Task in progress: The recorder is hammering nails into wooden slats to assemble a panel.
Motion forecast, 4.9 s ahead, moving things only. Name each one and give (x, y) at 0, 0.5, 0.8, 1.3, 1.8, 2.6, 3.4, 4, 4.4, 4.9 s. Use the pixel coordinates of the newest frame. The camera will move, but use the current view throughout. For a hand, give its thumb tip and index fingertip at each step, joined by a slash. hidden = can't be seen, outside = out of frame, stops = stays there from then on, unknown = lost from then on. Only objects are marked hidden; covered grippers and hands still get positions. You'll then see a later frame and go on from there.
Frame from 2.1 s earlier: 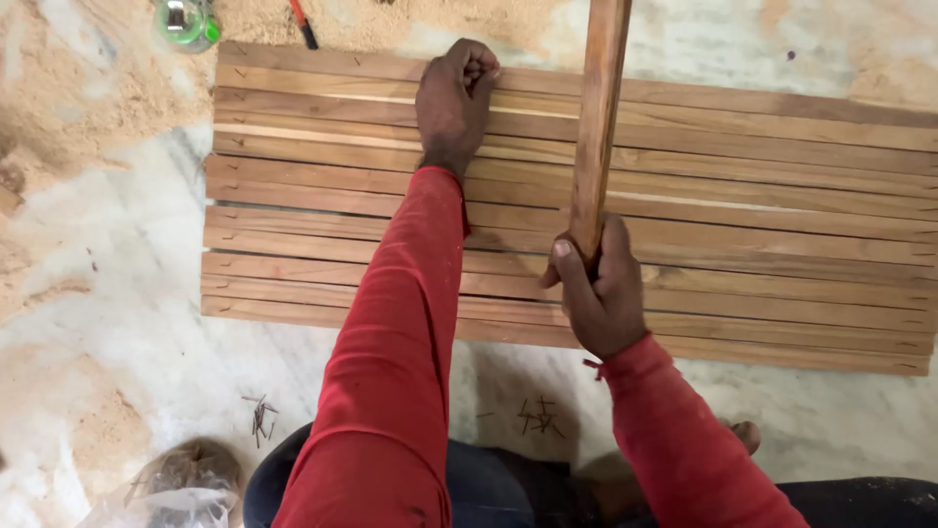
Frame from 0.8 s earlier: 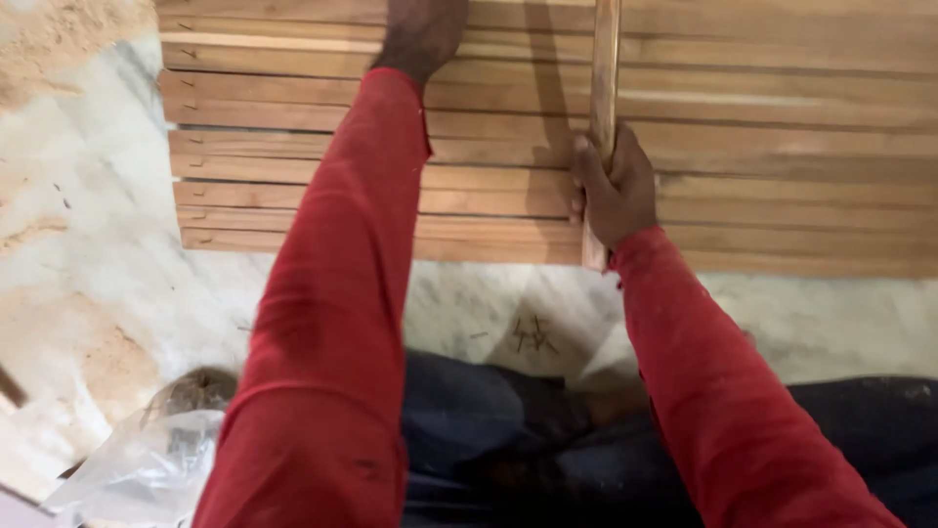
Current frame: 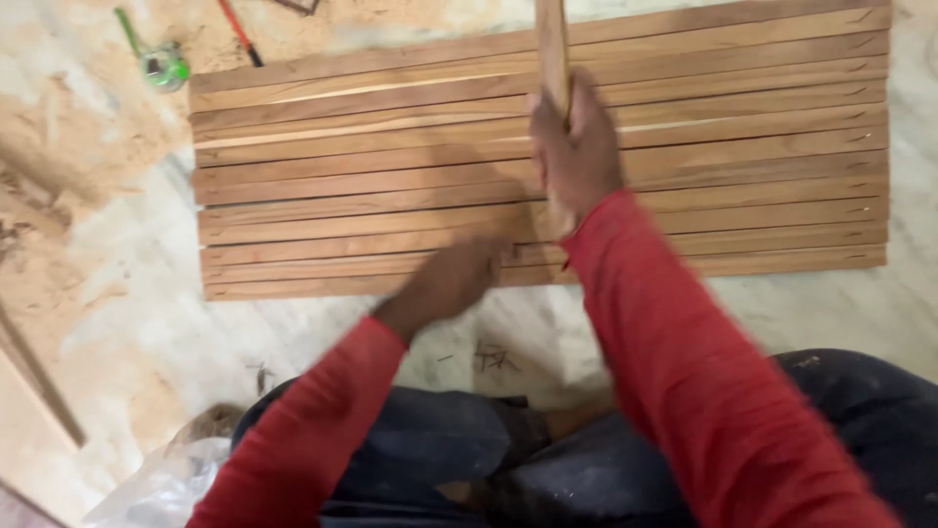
wooden-handled hammer: (553, 73) (671, 51) (621, 81) (607, 86) (671, 97) (713, 134) (724, 117) (778, 117) (764, 112) (765, 107)
small metal nail: hidden (517, 29) (514, 38) (518, 41) (508, 48) hidden (510, 56) stops
left hand: (493, 270)/(510, 256) (514, 26)/(517, 19) (518, 39)/(518, 27) (519, 46)/(511, 28) (514, 49)/(504, 36) (487, 354)/(487, 345) (676, 30)/(677, 21) (676, 27)/(681, 18) (673, 37)/(670, 19) (669, 34)/(674, 8)
right hand: (533, 96)/(540, 92) (673, 118)/(689, 128) (648, 150)/(675, 141) (638, 149)/(667, 141) (676, 156)/(686, 163) (702, 168)/(710, 175) (711, 167)/(706, 168) (749, 185)/(746, 170) (754, 187)/(770, 180) (753, 187)/(761, 187)

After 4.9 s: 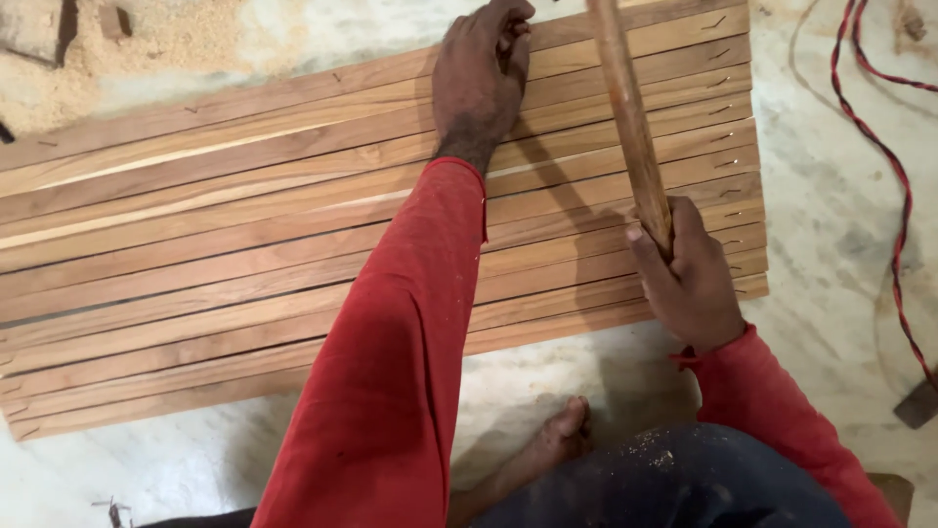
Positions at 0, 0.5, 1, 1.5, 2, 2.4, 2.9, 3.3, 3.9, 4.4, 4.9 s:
wooden-handled hammer: (633, 132) (636, 144) (641, 154) (640, 152) (642, 151) (646, 155) (600, 149) (601, 148) (659, 162) (697, 224) (707, 225)
left hand: (520, 44)/(518, 14) (475, 65)/(469, 39) (471, 65)/(463, 38) (481, 48)/(478, 29) (511, 48)/(517, 35) (510, 50)/(515, 36) (510, 52)/(501, 21) (514, 54)/(502, 40) (510, 47)/(506, 32) (429, 430)/(420, 419) (415, 453)/(405, 444)
right hand: (632, 228)/(642, 222) (622, 226)/(621, 221) (623, 228)/(622, 224) (621, 227)/(619, 227) (623, 231)/(623, 231) (624, 229)/(626, 231) (623, 245)/(648, 227) (620, 239)/(644, 233) (636, 238)/(638, 244) (670, 251)/(675, 256) (682, 268)/(685, 261)

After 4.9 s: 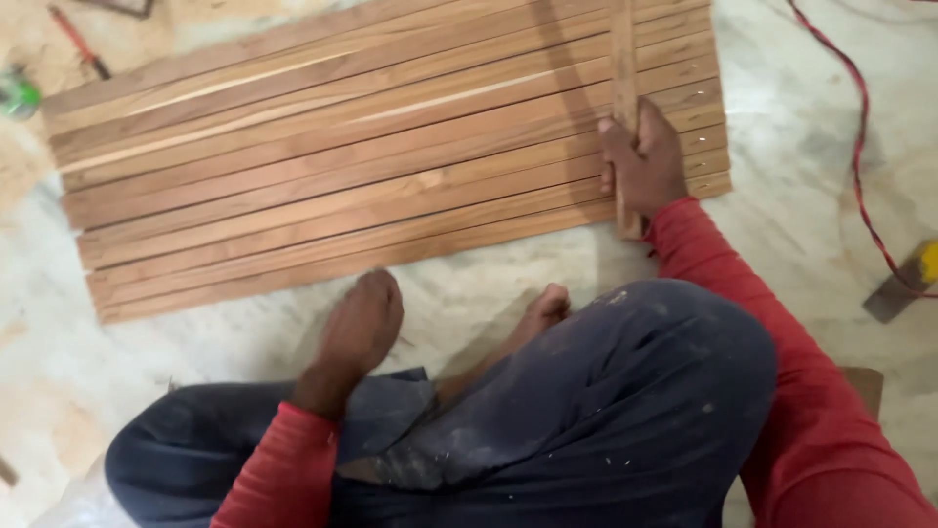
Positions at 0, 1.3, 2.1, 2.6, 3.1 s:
wooden-handled hammer: (624, 81) (641, 65) (589, 67) (613, 71) (619, 84)
left hand: (397, 292)/(391, 288) (509, 2)/(497, 13) (512, 13)/(495, 18) (514, 4)/(496, 6) (394, 304)/(387, 303)

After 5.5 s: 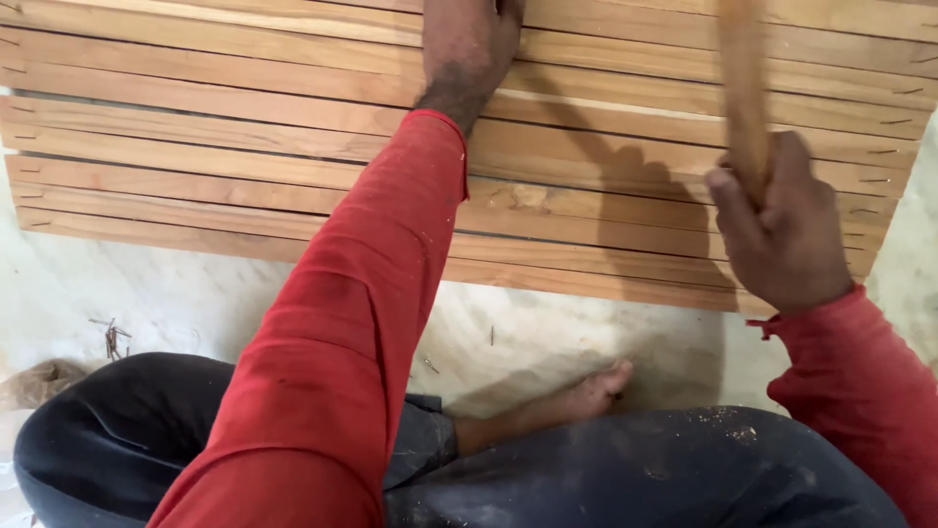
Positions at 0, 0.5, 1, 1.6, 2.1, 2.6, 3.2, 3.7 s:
wooden-handled hammer: (746, 95) (685, 88) (746, 111) (726, 111) (766, 71) (457, 14) (408, 37) (477, 82)
right hand: (730, 171)/(751, 165) (664, 170)/(704, 162) (699, 190)/(706, 188) (688, 197)/(694, 197) (710, 199)/(722, 202) (431, 90)/(450, 66) (413, 145)/(440, 137) (455, 141)/(473, 135)

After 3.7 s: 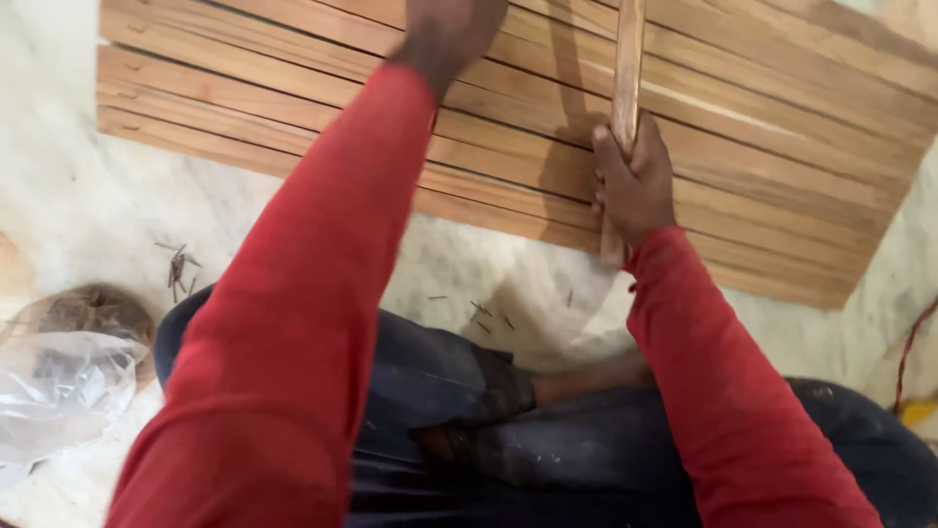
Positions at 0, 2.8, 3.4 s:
wooden-handled hammer: (627, 81) (548, 34) (741, 142)
right hand: (595, 130)/(603, 126) (523, 165)/(525, 182) (664, 249)/(659, 255)

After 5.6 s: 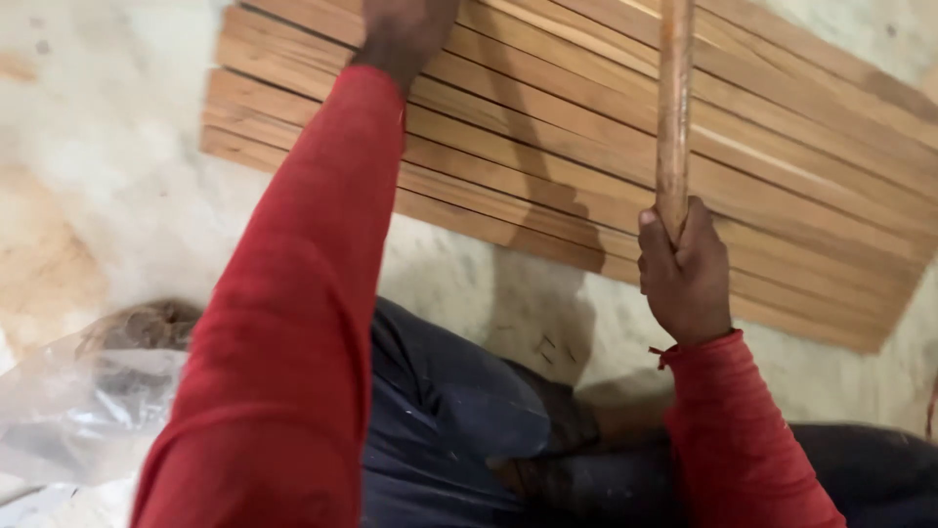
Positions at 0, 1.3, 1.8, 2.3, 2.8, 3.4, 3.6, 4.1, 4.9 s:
wooden-handled hammer: (674, 125) (799, 119) (649, 115) (656, 120) (836, 209) outside outside outside outside
left hand: outside/(441, 5) (584, 14)/outside (587, 28)/outside (587, 26)/outside (546, 273)/(544, 270) (490, 361)/(492, 353) (504, 362)/(505, 355) (509, 371)/(506, 363) (552, 301)/(540, 296)
right hand: (640, 215)/(652, 228) (688, 243)/(689, 238) (628, 213)/(642, 219) (633, 211)/(647, 220) (776, 274)/(770, 285) outside/(935, 344) (931, 327)/(909, 337) outside/(916, 333) (932, 326)/(915, 336)

